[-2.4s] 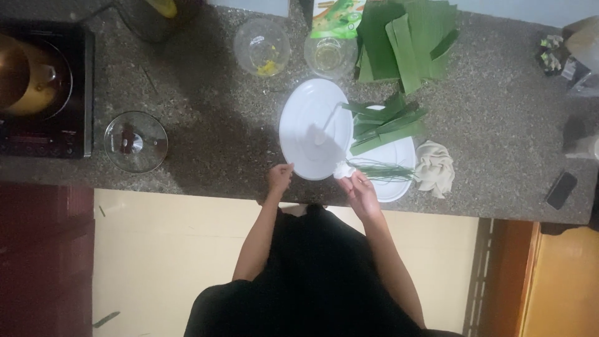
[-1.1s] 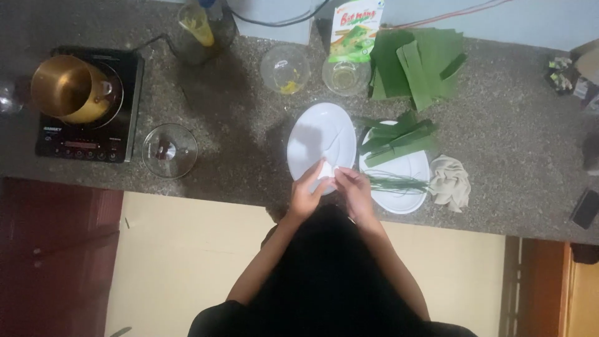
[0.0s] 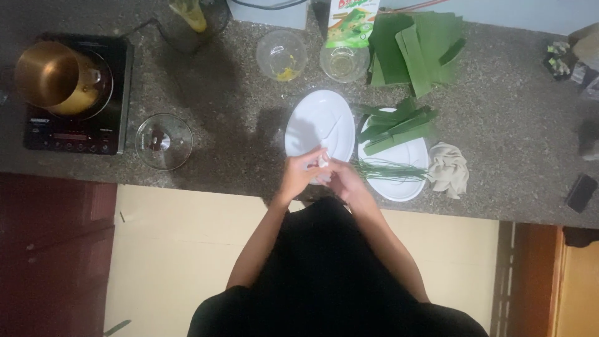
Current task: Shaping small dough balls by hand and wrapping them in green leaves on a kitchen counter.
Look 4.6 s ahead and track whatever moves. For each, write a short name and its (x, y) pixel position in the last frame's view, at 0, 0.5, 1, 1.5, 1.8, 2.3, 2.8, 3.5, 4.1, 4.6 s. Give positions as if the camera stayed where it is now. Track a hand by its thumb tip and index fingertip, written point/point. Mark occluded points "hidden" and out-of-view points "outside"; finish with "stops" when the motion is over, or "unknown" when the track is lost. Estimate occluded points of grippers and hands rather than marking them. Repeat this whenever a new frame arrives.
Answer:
small piece of white dough: (324, 162) (320, 150) (318, 152) (320, 137) (317, 142) (313, 149) (311, 149) (308, 156) (310, 159) (304, 162)
left hand: (328, 171)/(325, 149) (327, 155)/(323, 139) (324, 161)/(327, 146) (323, 141)/(323, 129) (317, 148)/(323, 134) (316, 157)/(318, 148) (308, 142)/(316, 155) (307, 148)/(312, 157) (310, 148)/(313, 161) (301, 154)/(304, 158)
right hand: (319, 154)/(322, 165) (318, 141)/(317, 150) (323, 148)/(322, 154) (324, 128)/(319, 141) (314, 133)/(312, 139) (314, 139)/(308, 154) (308, 156)/(316, 134) (308, 163)/(305, 149) (312, 164)/(308, 155) (308, 161)/(306, 147)

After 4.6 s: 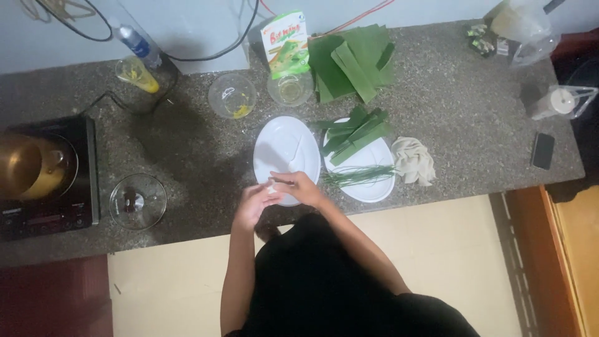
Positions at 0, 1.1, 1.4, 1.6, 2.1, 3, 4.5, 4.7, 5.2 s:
small piece of white dough: (271, 188) (283, 189) (289, 190) (285, 190) (291, 191) (280, 173) (277, 180) (278, 179) (290, 182)
left hand: (268, 182)/(272, 184) (284, 184)/(287, 185) (292, 181)/(293, 185) (281, 180)/(285, 187) (289, 178)/(294, 189) (279, 164)/(281, 165) (274, 169)/(282, 168) (271, 170)/(281, 167) (281, 174)/(291, 177)
right hand: (274, 187)/(270, 174) (279, 197)/(274, 181) (282, 195)/(284, 187) (276, 209)/(275, 192) (283, 199)/(280, 187) (275, 175)/(274, 165) (274, 197)/(275, 169) (281, 192)/(279, 166) (283, 186)/(289, 183)

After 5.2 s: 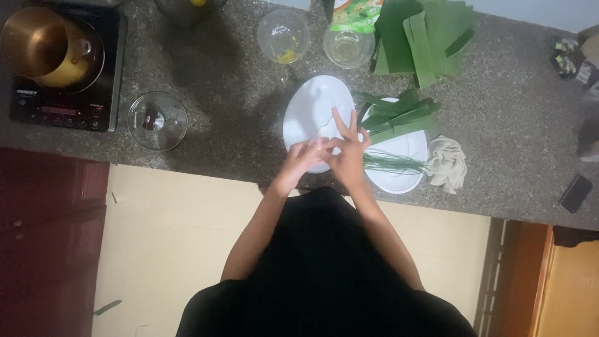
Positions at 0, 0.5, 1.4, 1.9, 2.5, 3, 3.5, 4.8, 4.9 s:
small piece of white dough: (327, 148) (321, 149) hidden hidden hidden (328, 168) hidden (313, 174) (312, 169)
left hand: (323, 136)/(330, 142) (328, 139)/(328, 145) (303, 141)/(325, 138) (296, 141)/(328, 112) (292, 130)/(322, 98) (294, 127)/(338, 108) (340, 138)/(346, 115) (275, 139)/(316, 117) (270, 138)/(313, 114)
right hand: (316, 150)/(324, 149) (326, 148)/(326, 125) (326, 138)/(315, 149) (307, 154)/(316, 121) (350, 150)/(350, 94) (353, 147)/(351, 84) (381, 132)/(390, 116) (333, 117)/(354, 98) (343, 119)/(353, 100)

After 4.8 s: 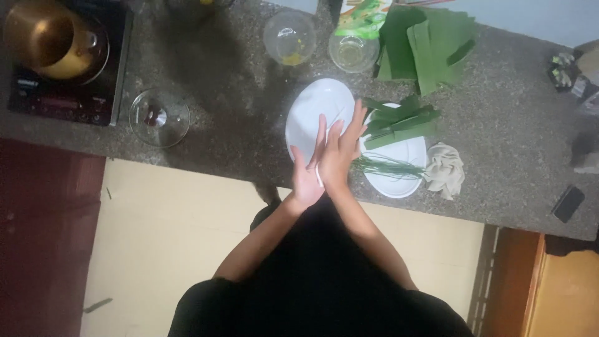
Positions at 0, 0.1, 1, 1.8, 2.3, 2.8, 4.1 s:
left hand: (283, 139)/(324, 119) (279, 138)/(321, 116) (293, 132)/(331, 120) (287, 144)/(318, 127) (296, 148)/(322, 113) (285, 136)/(326, 113) (295, 120)/(343, 114)
right hand: (342, 120)/(362, 102) (351, 122)/(361, 104) (302, 150)/(301, 117) (304, 178)/(295, 126) (303, 162)/(317, 123) (334, 169)/(328, 109) (310, 143)/(316, 94)

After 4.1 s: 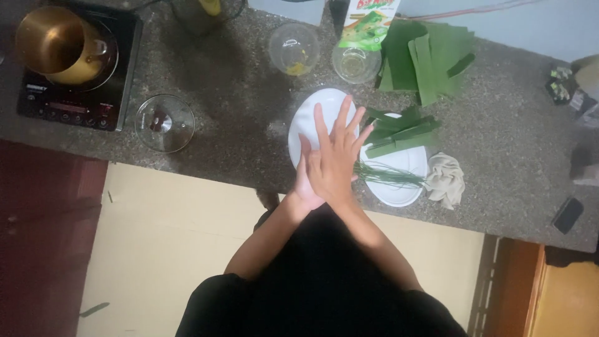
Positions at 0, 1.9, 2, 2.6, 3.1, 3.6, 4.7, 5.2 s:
small piece of white dough: hidden (303, 212) (302, 213) (313, 187) (319, 188) (312, 183) (318, 198) (318, 205)
left hand: (297, 129)/(344, 123) (295, 154)/(312, 130) (298, 156)/(316, 135) (280, 159)/(325, 138) (280, 159)/(324, 134) (276, 156)/(319, 130) (296, 155)/(345, 153) (307, 163)/(336, 156)
right hand: (312, 152)/(318, 104) (310, 168)/(314, 118) (311, 168)/(315, 118) (339, 162)/(348, 115) (343, 150)/(357, 113) (355, 161)/(350, 113) (314, 200)/(310, 190) (327, 206)/(323, 207)

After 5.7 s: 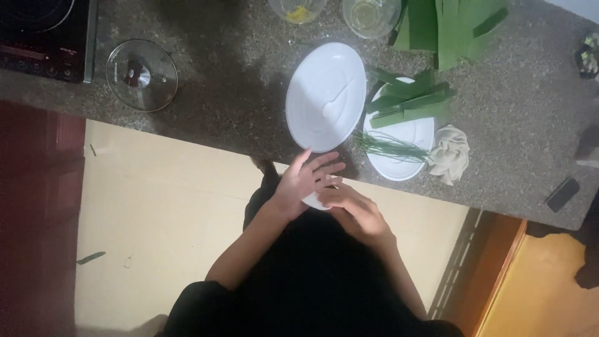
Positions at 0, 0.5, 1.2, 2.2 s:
small piece of white dough: (316, 200) (334, 185) (319, 144) (319, 119)
left hand: (308, 148)/(336, 154) (306, 152)/(330, 152) (314, 136)/(312, 134) (310, 140)/(307, 145)
right hand: (323, 208)/(320, 205) (341, 185)/(342, 178) (327, 141)/(331, 139) (339, 143)/(341, 141)

